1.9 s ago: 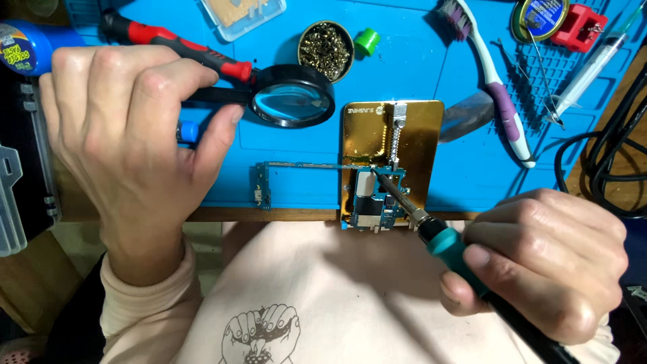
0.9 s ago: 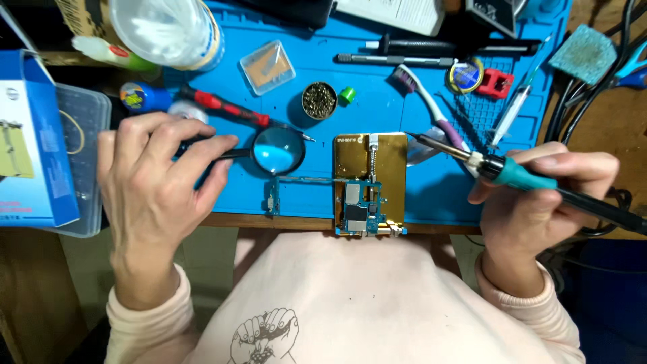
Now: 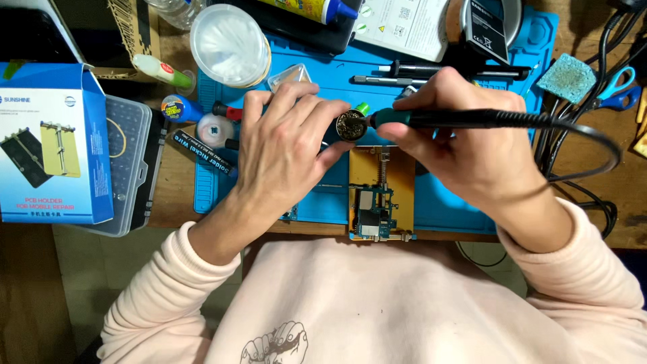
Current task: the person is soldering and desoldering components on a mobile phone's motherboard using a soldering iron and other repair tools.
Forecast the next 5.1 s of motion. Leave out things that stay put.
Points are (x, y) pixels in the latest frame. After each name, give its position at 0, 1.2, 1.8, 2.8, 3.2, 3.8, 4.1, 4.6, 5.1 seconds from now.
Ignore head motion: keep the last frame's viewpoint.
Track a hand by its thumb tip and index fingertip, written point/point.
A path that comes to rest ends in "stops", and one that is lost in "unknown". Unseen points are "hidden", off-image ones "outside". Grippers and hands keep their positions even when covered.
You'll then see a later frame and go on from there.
soldering iron with teal grip: (414, 118) (429, 157) (438, 150) (429, 163) (453, 157) (433, 166) (430, 173) (437, 161) (454, 152)
round tin of brass wool: (350, 125) (362, 131) (358, 136) (356, 130) (350, 123) (352, 122) (356, 124) (350, 125) (346, 117)
left hand: (352, 137)/(344, 108) (349, 144)/(368, 105) (352, 148)/(361, 118) (349, 142)/(367, 109) (351, 140)/(353, 103) (356, 137)/(354, 102) (357, 139)/(367, 104) (353, 139)/(356, 103) (346, 135)/(343, 96)
right hand: (384, 132)/(418, 108) (406, 170)/(433, 155) (407, 156)/(438, 147) (403, 165)/(411, 155) (431, 156)/(452, 147) (405, 166)/(426, 158) (422, 173)/(422, 162) (414, 164)/(428, 148) (429, 152)/(448, 141)

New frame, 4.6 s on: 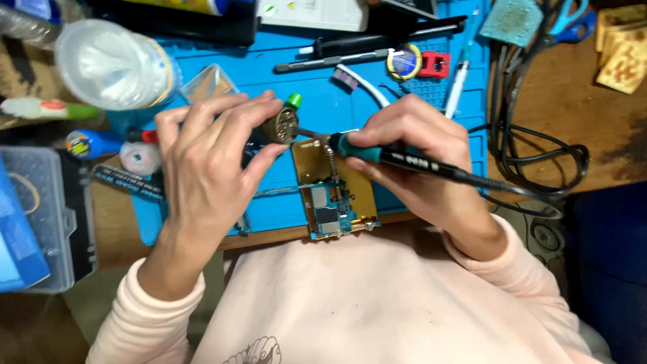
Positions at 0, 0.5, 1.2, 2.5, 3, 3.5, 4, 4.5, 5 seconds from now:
soldering iron with teal grip: (370, 153) (393, 135) (614, 138) (552, 134) hidden hidden hidden hidden (494, 189)
round tin of brass wool: (281, 125) (275, 118) hidden (257, 119) stops
syringe with green needle hub: (457, 87) (457, 87) (457, 87) (257, 208) (241, 216) (244, 213) (243, 212) (215, 201) (227, 146)
left hand: (287, 140)/(274, 103) (280, 137)/(260, 98) (342, 143)/(343, 114) (240, 224)/(230, 206) (244, 213)/(223, 214) (246, 211)/(228, 227) (244, 211)/(223, 228) (211, 198)/(181, 199) (375, 223)/(363, 201)
right hand: (347, 160)/(358, 140) (367, 140)/(385, 124) (621, 154)/(616, 130) (568, 193)/(512, 159) (546, 169)/(496, 145) (543, 173)/(494, 142) (543, 175)/(498, 139) (550, 173)/(494, 140) (451, 225)/(488, 213)

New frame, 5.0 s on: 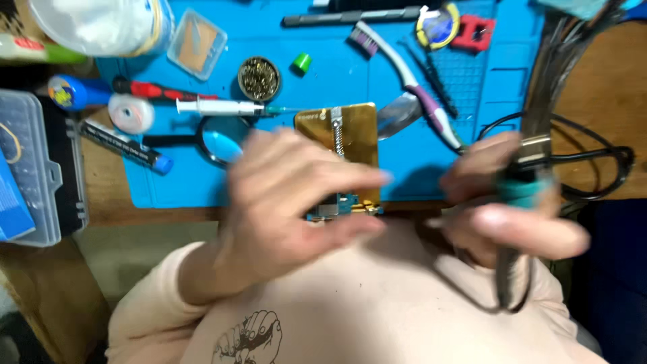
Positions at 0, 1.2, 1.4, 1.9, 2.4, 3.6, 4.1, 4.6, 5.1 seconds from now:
soldering iron with teal grip: (521, 192) (320, 251) (320, 244) (321, 245) (322, 246) (326, 247) stops
purple and white toothbrush: (412, 89) (413, 92) (433, 119) (401, 166) (403, 164) (403, 167) (397, 163) (380, 165) (401, 171)
left hand: (371, 216)/(363, 187) (310, 270)/(312, 231) (313, 265)/(314, 224) (310, 260)/(314, 224) (313, 261)/(315, 228) (325, 259)/(319, 227) (321, 260)/(317, 228) (327, 259)/(320, 229) (327, 260)/(319, 228)
right hand: (462, 227)/(508, 219) (421, 106)/(447, 105) (444, 124)/(458, 121) (398, 170)/(411, 162) (393, 170)/(411, 164) (395, 165)/(410, 161) (388, 169)/(404, 164) (379, 173)/(396, 164) (394, 170)/(415, 170)

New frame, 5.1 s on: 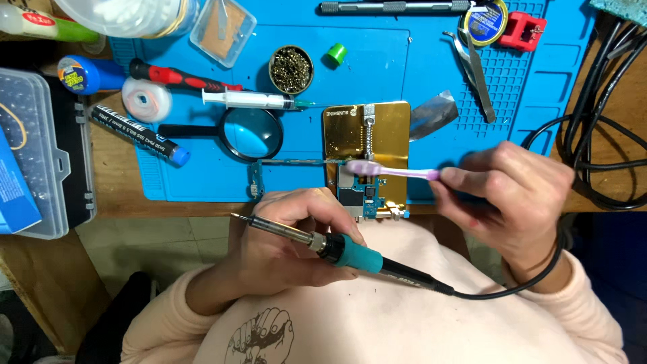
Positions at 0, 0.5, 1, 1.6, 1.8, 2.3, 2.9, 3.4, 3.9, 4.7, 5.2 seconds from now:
soldering iron with teal grip: (362, 258) (361, 257) (364, 257) (454, 246) (488, 237) (550, 208) (495, 134) (414, 126) (416, 119) (407, 140) (456, 131)
round tin of brass wool: (290, 70) (290, 70) (290, 70) (290, 70) (290, 70) (290, 70) (327, 90) (328, 94) (326, 88) stops
purple and white toothbrush: (432, 175) (434, 169) (516, 119) (428, 101) stops
left hand: (360, 270)/(352, 236) (361, 270)/(353, 237) (362, 273)/(356, 232) (435, 270)/(436, 218) (418, 285)/(445, 221) (308, 92)/(259, 36) (328, 103)/(313, 61) (337, 116)/(314, 68) (339, 112)/(314, 65) stops
right hand: (425, 173)/(448, 175) (422, 175)/(447, 177) (530, 134)/(550, 147) (442, 285)/(495, 264) (465, 271)/(504, 239) (603, 240)/(565, 188) (521, 143)/(518, 112) (414, 144)/(427, 108) (396, 144)/(442, 124) (379, 154)/(400, 129) (433, 147)/(450, 117)

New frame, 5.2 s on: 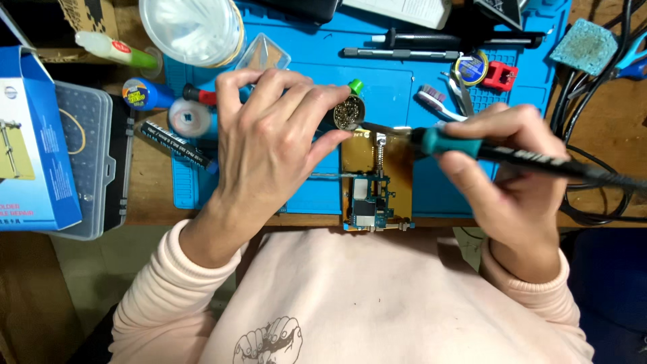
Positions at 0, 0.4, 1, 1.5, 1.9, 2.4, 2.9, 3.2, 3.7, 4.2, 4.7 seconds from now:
soldering iron with teal grip: (455, 145) (430, 156) (461, 161) (561, 150) (555, 152) outside (583, 170) (580, 170) (603, 176) (581, 201) (596, 206)
round tin of brass wool: (347, 111) (346, 114) (347, 112) (322, 63) stops
small bottle with green and red label: (117, 52) (117, 52) (117, 52) (117, 52) (117, 52) (117, 52) (117, 52) (112, 52) (162, 102) (251, 152) (263, 170)
left hand: (353, 135)/(340, 91) (351, 137)/(341, 93) (356, 137)/(336, 86) (333, 89)/(313, 30) (243, 69)/(246, 32) (166, 151)/(167, 149) (110, 96)/outside (149, 66)/outside (175, 95)/(90, 133) (267, 159)/(180, 168) (284, 179)/(213, 170)
right hand: (438, 157)/(449, 135) (411, 163)/(428, 140) (444, 163)/(469, 144) (560, 168)/(573, 139) (547, 165)/(569, 145) outside/(628, 188) (586, 203)/(540, 173) (578, 200)/(538, 172) (620, 196)/(612, 175) (523, 205)/(470, 203) outside/(613, 223)

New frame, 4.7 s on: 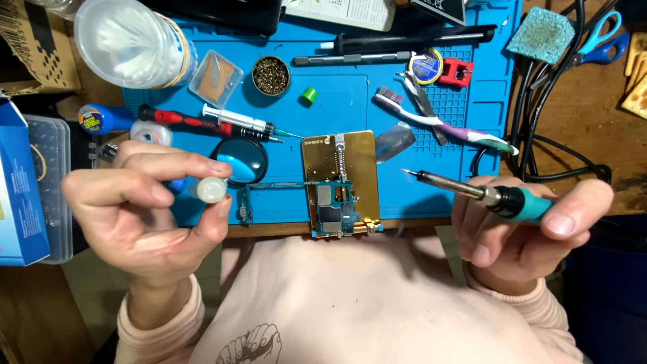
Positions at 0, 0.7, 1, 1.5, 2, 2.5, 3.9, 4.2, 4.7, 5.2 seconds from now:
soldering iron with teal grip: (534, 207) (471, 182) (466, 180) (464, 175) (461, 174) (460, 175) (446, 207) (428, 208) (438, 209) (422, 201)
round tin of brass wool: (271, 76) (271, 76) (271, 76) (271, 76) (271, 76) (271, 76) (320, 171) stops
small bottle with green and red label: (209, 189) (110, 162) (49, 88) (56, 64) (61, 63) hidden (60, 73) stops
left hand: (224, 198)/(146, 196) (108, 163)/outside (75, 76)/outside (78, 57)/outside (78, 56)/outside (111, 81)/(4, 39) (332, 180)/(310, 147) (320, 185)/(309, 146) (314, 185)/(309, 143) (316, 193)/(313, 144)
right hand: (584, 236)/(552, 223) (506, 201)/(479, 175) (500, 204)/(474, 177) (495, 199)/(471, 174) (492, 200)/(468, 177) (491, 201)/(465, 176) (482, 233)/(463, 195) (462, 232)/(440, 197) (446, 235)/(429, 194) (432, 227)/(422, 196)

